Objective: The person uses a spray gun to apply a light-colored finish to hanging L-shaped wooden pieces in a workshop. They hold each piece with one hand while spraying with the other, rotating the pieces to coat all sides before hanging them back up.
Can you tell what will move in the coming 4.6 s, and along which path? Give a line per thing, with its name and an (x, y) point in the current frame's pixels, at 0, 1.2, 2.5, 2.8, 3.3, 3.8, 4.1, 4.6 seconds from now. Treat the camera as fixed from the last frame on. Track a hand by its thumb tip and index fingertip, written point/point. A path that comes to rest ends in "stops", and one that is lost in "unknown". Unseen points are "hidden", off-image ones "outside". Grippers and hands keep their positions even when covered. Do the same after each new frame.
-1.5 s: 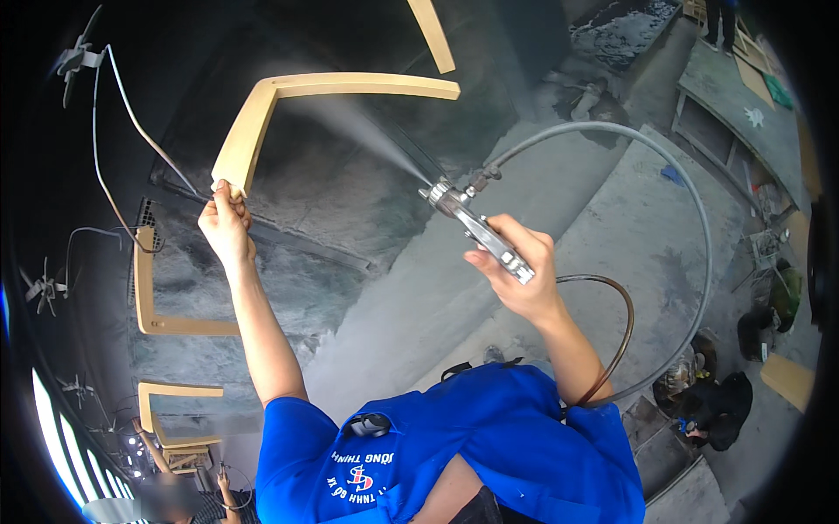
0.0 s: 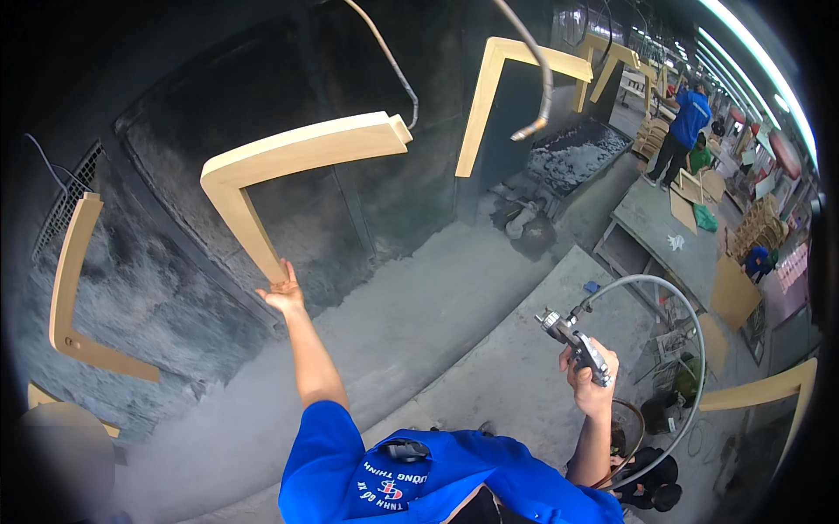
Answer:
metal spray gun: (574, 343) (577, 331) (503, 392) (632, 313) hidden (743, 81) (776, 191) (701, 338)
L-shaped wooden piece: (225, 177) (209, 191) (220, 213) (203, 195) (176, 239) (159, 279) (143, 294) (225, 367)
left hand: (254, 290)/(270, 266) (263, 338)/(271, 317) (285, 361)/(305, 336) (251, 335)/(276, 314) (202, 334)/(210, 306) (191, 366)/(193, 338) (247, 421)/(252, 392) (367, 363)/(414, 349)
right hand: (581, 373)/(573, 363) (608, 366)/(571, 312) (507, 421)/(498, 384) (658, 353)/(621, 292) unknown

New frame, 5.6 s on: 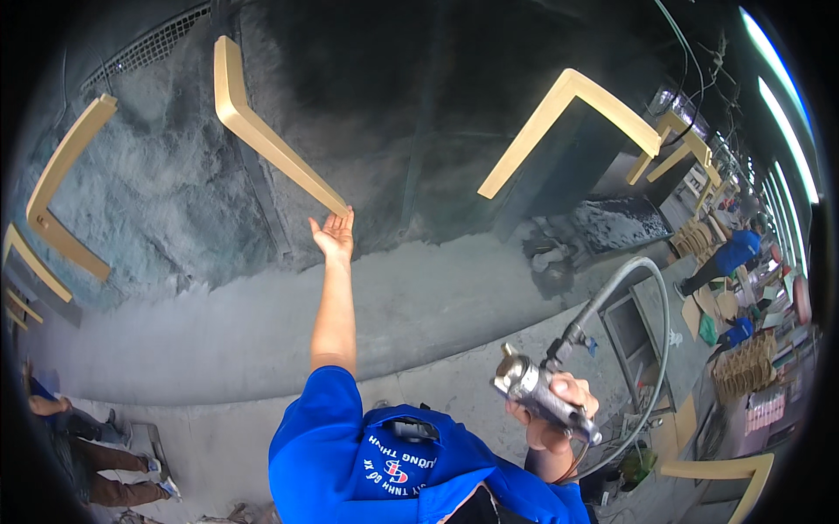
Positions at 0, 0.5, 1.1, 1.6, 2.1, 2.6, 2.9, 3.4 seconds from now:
metal spray gun: (544, 393) (512, 364) (536, 368) (570, 367) (622, 367) (634, 330) (672, 306) (740, 232)
L-shaped wooden piece: (232, 110) (268, 127) (417, 90) (403, 123) stops
L-shaped wooden piece: (572, 83) (572, 83) (572, 83) (572, 83) (587, 97) (647, 141) (591, 98) (530, 68)
left hand: (307, 218)/(338, 208) (290, 247)/(313, 233) (312, 257)/(335, 243) (427, 219)/(441, 223) (464, 232)/(469, 229) (489, 289)/(487, 280) (469, 265)/(467, 255) (453, 234)/(450, 223)
right hand: (550, 459)/(540, 385) (503, 387)/(506, 352) (533, 387)/(528, 356) (576, 386)/(564, 357) (615, 376)/(624, 361) (632, 343)/(631, 321) (669, 316)/(669, 295) (745, 235)/(732, 232)

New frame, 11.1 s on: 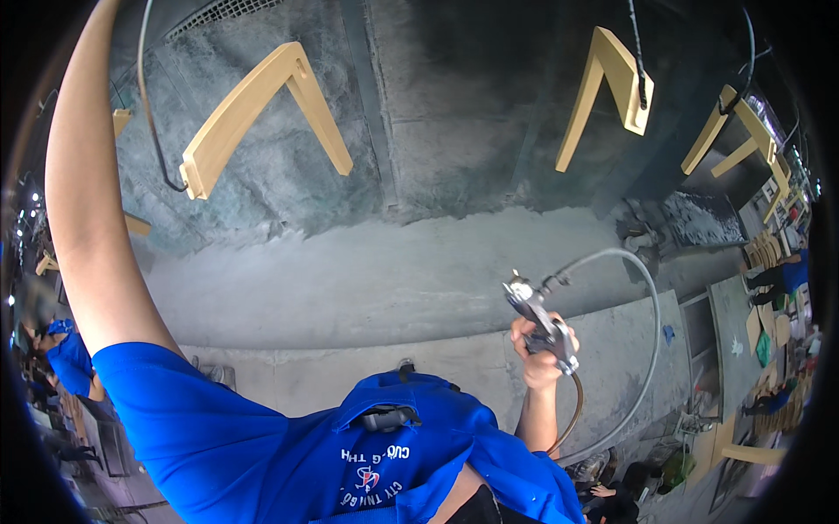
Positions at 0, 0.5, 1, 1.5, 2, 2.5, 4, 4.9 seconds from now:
metal spray gun: (540, 321) (454, 318) (592, 343) (645, 360) (699, 338) (713, 325) (799, 269) hidden
L-shaped wooden piece: (603, 43) (603, 43) (603, 43) (603, 43) (603, 43) (603, 43) (630, 34) (639, 47)
right hand: (550, 360)/(523, 329) (437, 346)/(456, 318) (575, 360)/(587, 346) (636, 364)/(635, 367) (701, 347)/(697, 332) (718, 328)/(710, 322) (804, 287)/(794, 257) unknown

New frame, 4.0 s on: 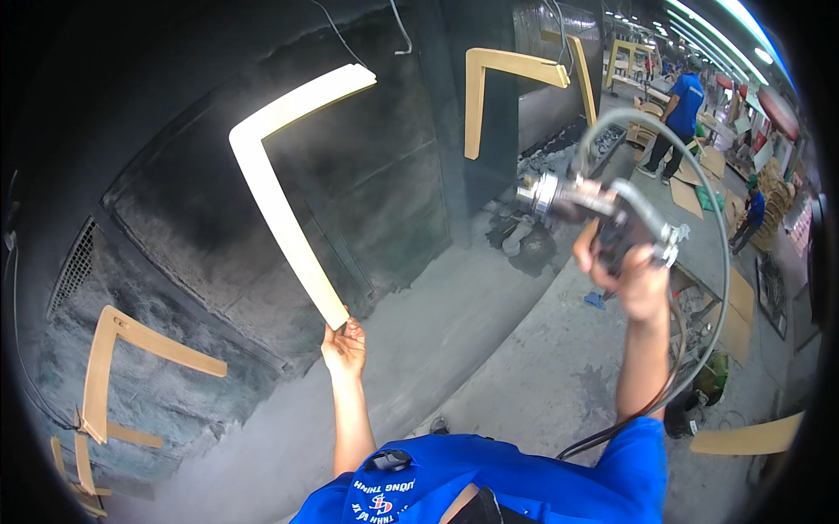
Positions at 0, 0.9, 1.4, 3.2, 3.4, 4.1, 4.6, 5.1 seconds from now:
metal spray gun: (606, 216) outside outside (428, 414) (434, 423) (457, 442) (480, 426) (482, 388)
L-shaped wooden piece: (246, 138) (297, 117) (308, 124) hidden (212, 185) (219, 177) (230, 171) (243, 166)
left hand: (326, 320)/(343, 309) (300, 265)/(304, 252) (307, 277)/(315, 265) unknown

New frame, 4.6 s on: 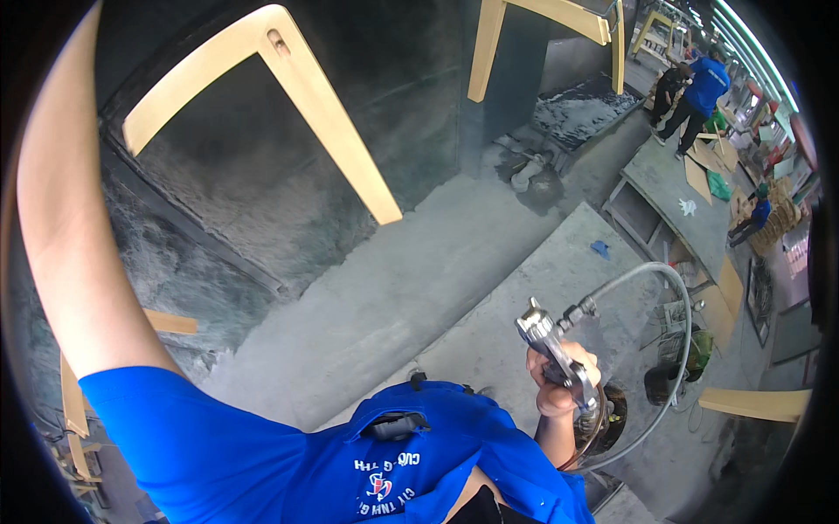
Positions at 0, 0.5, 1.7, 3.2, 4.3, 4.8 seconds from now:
metal spray gun: (556, 354) (547, 311) (498, 300) (482, 296) (593, 384) (600, 388)
L-shaped wooden piece: (253, 30) (254, 27) (159, 50) (249, 25) stops
L-shaped wooden piece: (494, 7) (494, 7) (494, 7) (494, 7) (494, 7) outside
right hand: (558, 406)/(539, 357) (536, 339)/(544, 322) (494, 344)/(494, 306) (465, 303)/(472, 310) (619, 385)/(598, 379) (623, 390)/(610, 383)

